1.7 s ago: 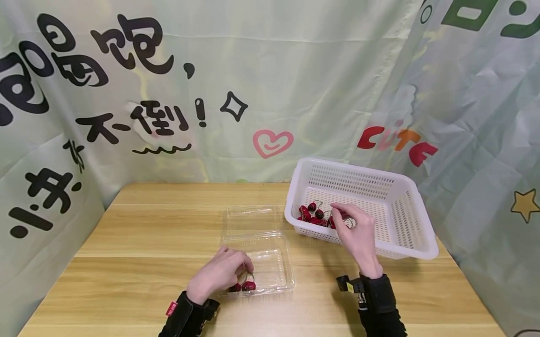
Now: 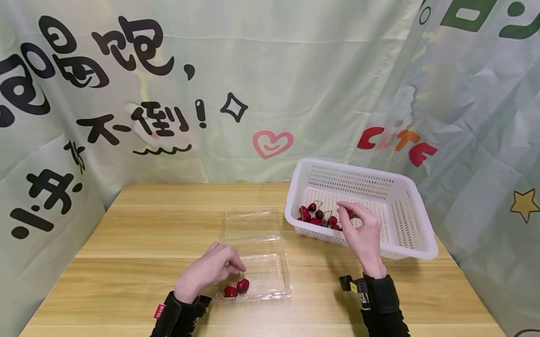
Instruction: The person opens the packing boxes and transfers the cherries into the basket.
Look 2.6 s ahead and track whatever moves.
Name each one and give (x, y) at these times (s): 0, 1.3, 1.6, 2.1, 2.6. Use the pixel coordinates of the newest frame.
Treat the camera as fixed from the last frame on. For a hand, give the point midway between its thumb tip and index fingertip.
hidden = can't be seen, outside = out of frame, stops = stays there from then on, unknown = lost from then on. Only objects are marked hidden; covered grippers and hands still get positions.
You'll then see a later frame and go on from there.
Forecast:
pair of red cherries: (237, 288) (251, 272) (253, 261) (258, 245) (297, 217)
left hand: (246, 274) (248, 259) (248, 253) (252, 237) (290, 212)

